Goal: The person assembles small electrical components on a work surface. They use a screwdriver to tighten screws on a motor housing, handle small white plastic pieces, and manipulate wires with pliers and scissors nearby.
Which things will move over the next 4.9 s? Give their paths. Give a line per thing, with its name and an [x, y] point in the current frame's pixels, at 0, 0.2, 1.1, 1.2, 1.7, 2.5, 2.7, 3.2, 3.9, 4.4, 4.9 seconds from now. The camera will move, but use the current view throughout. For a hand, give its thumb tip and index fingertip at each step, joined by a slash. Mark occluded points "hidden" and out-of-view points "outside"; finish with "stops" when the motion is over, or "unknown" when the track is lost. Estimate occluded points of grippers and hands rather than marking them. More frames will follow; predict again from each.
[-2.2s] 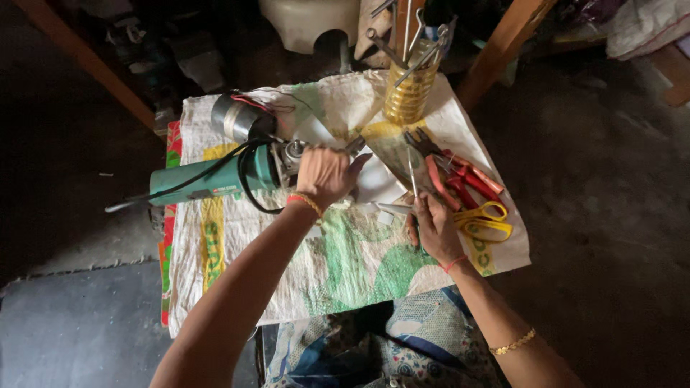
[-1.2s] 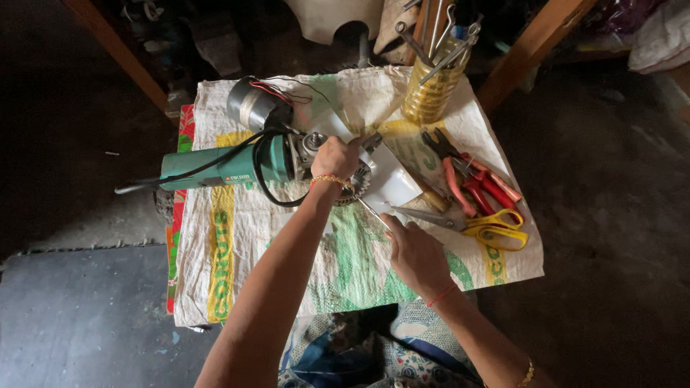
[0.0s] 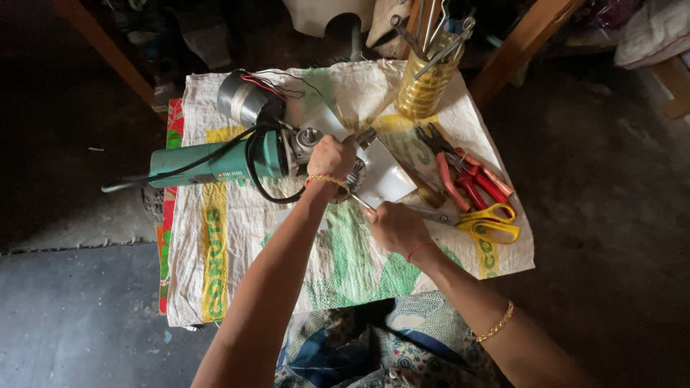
green-handled screwdriver: [373, 211] [371, 210] [420, 147] stops
left hand: [352, 134]/[337, 149] [356, 136]/[339, 149] [365, 158]/[356, 157] [366, 159]/[358, 160] [365, 156]/[355, 151] [362, 153]/[350, 157] [363, 153]/[349, 156] [366, 144]/[348, 149] [362, 159]/[355, 153] [346, 165]/[339, 153] [323, 191]/[304, 168]
right hand: [371, 213]/[384, 225] [366, 212]/[382, 223] [391, 184]/[392, 130] [367, 204]/[372, 134] [348, 205]/[348, 160] [345, 204]/[353, 157] [345, 202]/[356, 157] [395, 186]/[404, 151] [416, 184]/[412, 166] [412, 186]/[404, 168] [405, 180]/[406, 166]

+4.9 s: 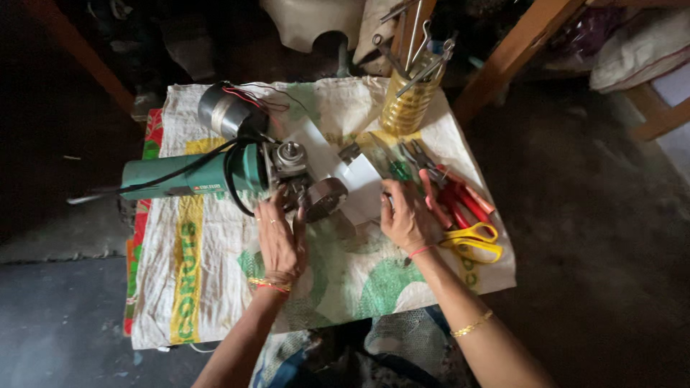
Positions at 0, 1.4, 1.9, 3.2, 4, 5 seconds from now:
green-handled screwdriver: [395, 165] [395, 165] [395, 165] [423, 175] [450, 293] [442, 303]
left hand: [300, 209]/[281, 186] [301, 240]/[292, 234] [294, 246]/[296, 224] [386, 263]/[366, 212] [392, 278]/[362, 212] [405, 269]/[359, 208]
right hand: [384, 198]/[385, 184] [406, 202]/[406, 186] [414, 229]/[416, 216] [446, 188]/[442, 177] [460, 313]/[464, 304] [448, 331]/[457, 320]

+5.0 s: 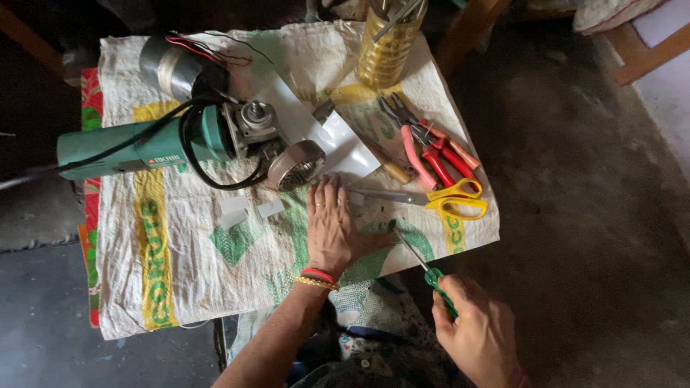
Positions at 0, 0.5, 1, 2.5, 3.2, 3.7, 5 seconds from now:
green-handled screwdriver: [431, 274] [420, 280] [417, 271] [421, 268] [421, 271] [418, 288] [362, 120]
right hand: [436, 300]/[445, 288] [418, 296]/[425, 292] [416, 292]/[427, 288] [423, 297]/[431, 289] [421, 295]/[431, 290] [417, 304]/[425, 298] [377, 115]/[379, 122]

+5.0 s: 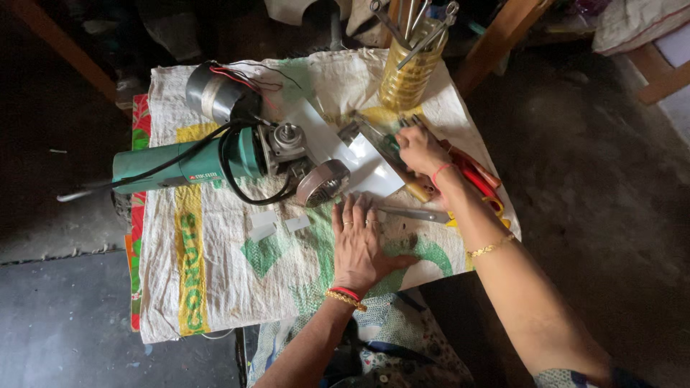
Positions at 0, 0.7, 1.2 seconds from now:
left hand: [416, 262]/[370, 199] [359, 250]/[328, 209] [302, 237]/[289, 221]
right hand: [399, 135]/[401, 142] [380, 208]/[383, 198] [343, 230]/[338, 213]

